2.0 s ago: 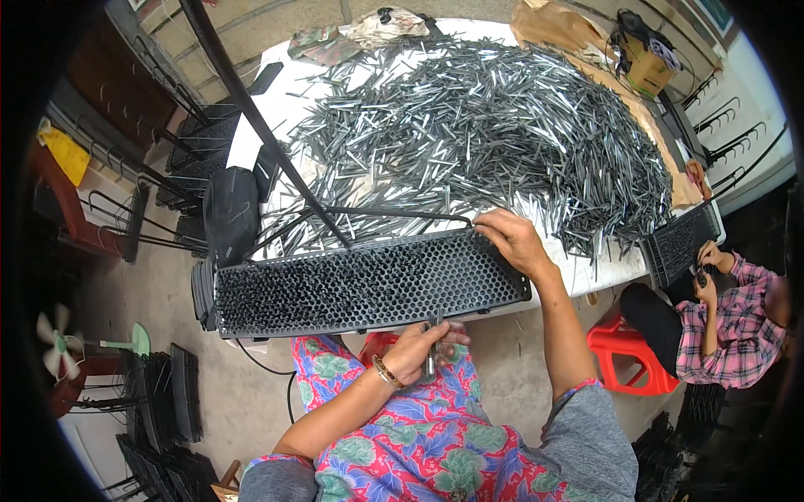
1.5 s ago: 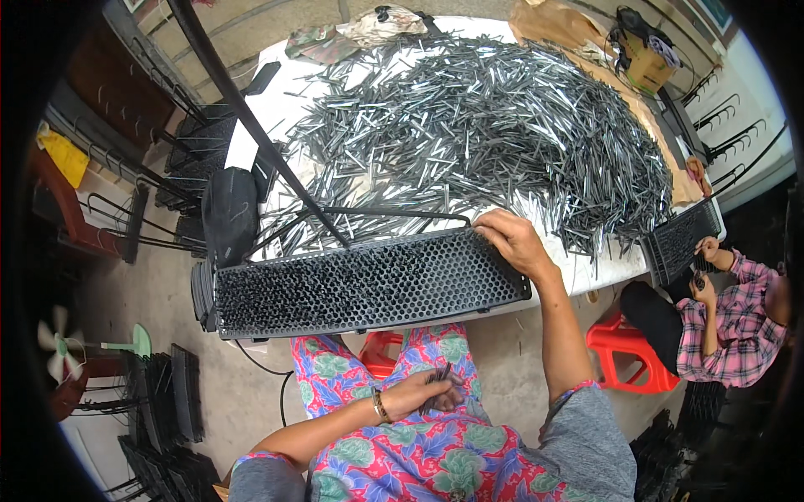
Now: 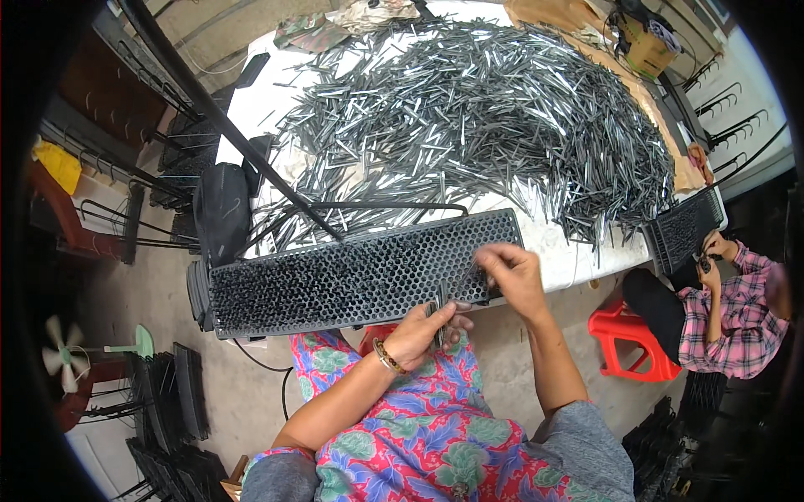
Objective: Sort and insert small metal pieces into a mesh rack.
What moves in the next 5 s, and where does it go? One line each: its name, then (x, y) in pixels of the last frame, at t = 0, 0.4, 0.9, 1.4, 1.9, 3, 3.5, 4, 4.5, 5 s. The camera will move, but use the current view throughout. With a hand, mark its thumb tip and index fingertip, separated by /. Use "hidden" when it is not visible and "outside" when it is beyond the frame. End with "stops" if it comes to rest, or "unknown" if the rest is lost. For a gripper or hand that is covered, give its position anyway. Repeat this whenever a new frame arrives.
right hand: (482, 258)/(478, 258) (499, 208)/(500, 204) (480, 231)/(483, 221) (461, 288)/(457, 285) (487, 254)/(482, 249) (503, 211)/(500, 206) (495, 220)/(494, 211) (458, 295)/(455, 291) (515, 208)/(517, 197) (505, 215)/(509, 204)

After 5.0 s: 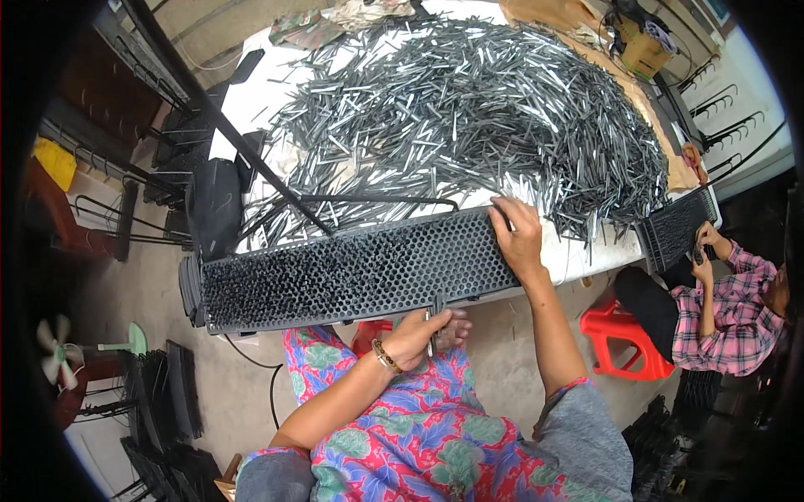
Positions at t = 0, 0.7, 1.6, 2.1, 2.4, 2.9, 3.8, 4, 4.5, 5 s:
small bunch of thin metal strips: (435, 324) (440, 313) (435, 323) (432, 322) (429, 328) (429, 329) (433, 324) (430, 320) (432, 312) (434, 302)
left hand: (447, 311)/(461, 316) (453, 310)/(468, 315) (446, 312)/(461, 316) (445, 309)/(465, 310) (442, 307)/(459, 314) (437, 328)/(455, 318) (443, 317)/(456, 319) (441, 315)/(455, 318) (436, 305)/(454, 308) (434, 296)/(451, 299)
right hand: (495, 211)/(500, 200) (455, 283)/(454, 275) (497, 213)/(501, 204) (445, 292)/(442, 287) (463, 240)/(461, 235) (445, 219)/(444, 213) (440, 229)/(440, 220) (440, 230)/(439, 218) (435, 284)/(431, 281) (442, 271)/(439, 267)

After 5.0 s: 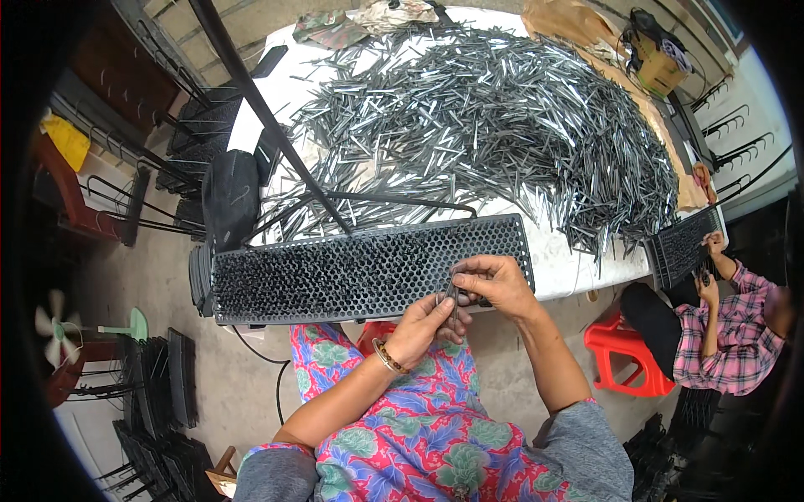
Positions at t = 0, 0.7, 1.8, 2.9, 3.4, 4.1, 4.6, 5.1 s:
small bunch of thin metal strips: (448, 305) (452, 313) (447, 322) (454, 313) hidden hidden hidden hidden
left hand: (449, 300)/(464, 303) (455, 314)/(471, 318) (459, 313)/(472, 314) (456, 308)/(472, 307) (453, 295)/(466, 292) (321, 267)/(333, 255) (399, 150)/(385, 141) (431, 192)/(412, 148)
right hand: (459, 275)/(455, 271) (470, 229)/(472, 222) (487, 228)/(486, 221) (476, 234)/(476, 223) (492, 247)/(490, 242) (490, 231)/(492, 222) (474, 200)/(470, 187) (450, 191)/(449, 182)

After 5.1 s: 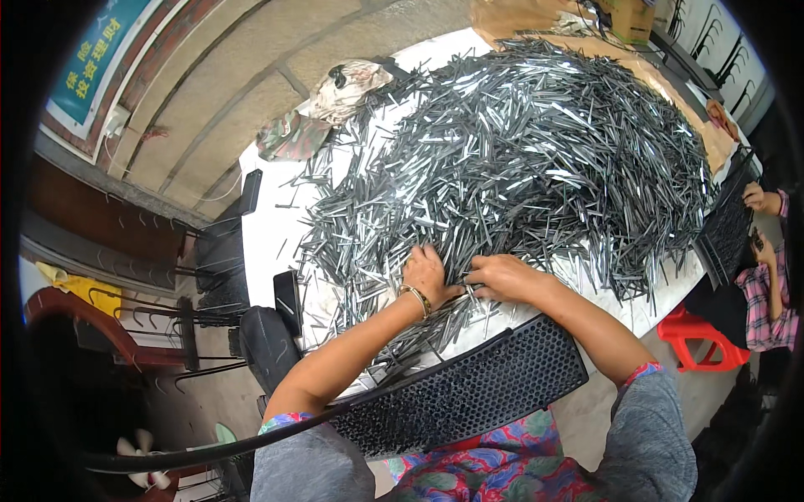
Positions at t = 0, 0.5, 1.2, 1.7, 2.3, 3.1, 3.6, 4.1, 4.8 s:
thick bundle of thin metal strips: hidden (441, 249) (426, 261) (386, 280) (419, 259) (410, 256) (411, 264) (367, 255) (271, 394)
left hand: (461, 293)/(426, 252) (456, 282)/(429, 245) (427, 283)/(417, 250) (379, 279)/(392, 277) (437, 265)/(442, 269) (436, 264)/(424, 245) (430, 264)/(423, 255) (361, 227)/(366, 231) (250, 372)/(257, 368)
right hand: (480, 294)/(475, 283) (532, 293)/(529, 285) (568, 295)/(565, 288) (549, 293)/(548, 280) (407, 226)/(412, 226) (391, 245)/(391, 239) (421, 214)/(416, 219) (518, 228)/(506, 236) (582, 329)/(576, 313)

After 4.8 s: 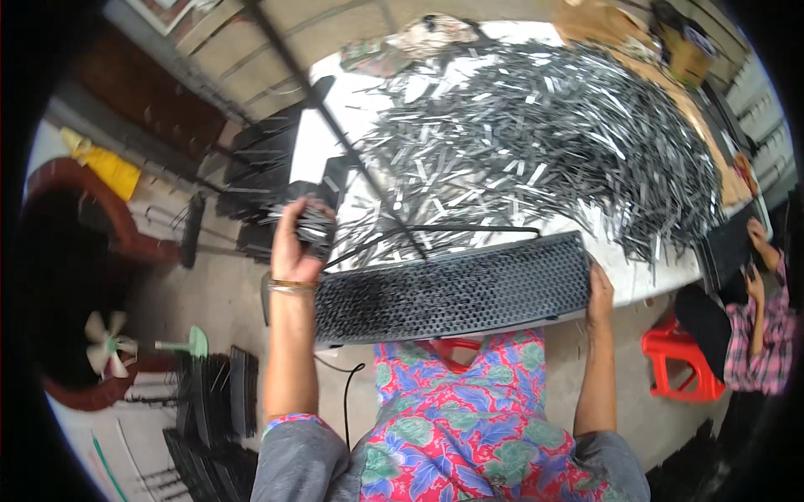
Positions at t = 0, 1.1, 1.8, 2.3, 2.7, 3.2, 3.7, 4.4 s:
thick bundle of thin metal strips: (312, 228) (482, 317) (489, 320) (488, 348) stops
left hand: (302, 199)/(309, 199) (499, 306)/(504, 300) (509, 314)/(512, 314) (505, 349)/(506, 342) stops
right hand: (592, 269)/(588, 258) (513, 364)/(520, 336) (553, 339)/(558, 328) (517, 264)/(521, 250) (502, 269)/(503, 257) (499, 307)/(499, 302) (515, 274)/(514, 275) (521, 268)/(519, 266)

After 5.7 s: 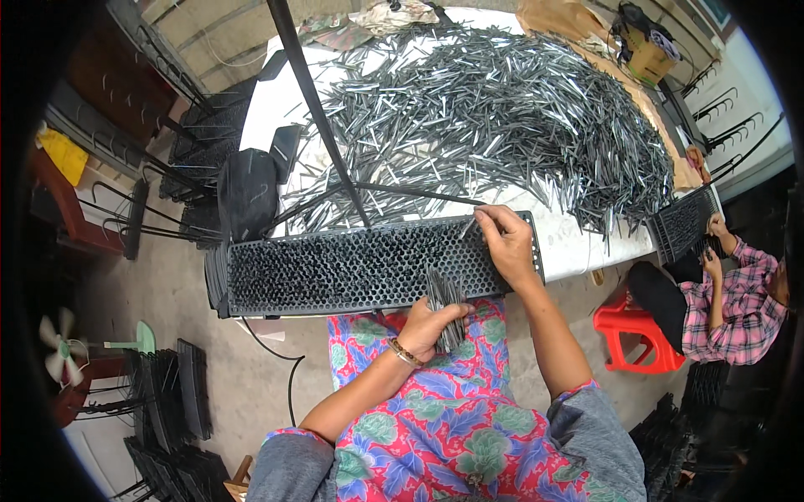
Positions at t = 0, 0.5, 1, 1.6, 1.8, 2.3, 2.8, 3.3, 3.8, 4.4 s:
thick bundle of thin metal strips: (445, 310) (444, 313) (444, 311) (446, 308) (455, 311) (458, 314) stops
left hand: (464, 308)/(464, 303) (463, 311)/(462, 305) (462, 310)/(462, 301) (466, 307)/(468, 299) (474, 308)/(475, 301) (476, 313)/(476, 306) (481, 328)/(480, 315) (479, 321)/(482, 312) stops
right hand: (481, 218)/(480, 213) (475, 227)/(476, 219) (474, 233)/(476, 223) (481, 257)/(477, 254) (497, 221)/(496, 215) (482, 231)/(483, 222) (464, 273)/(460, 276) (508, 216)/(506, 213) (499, 223)/(497, 217) (493, 236)/(493, 225)

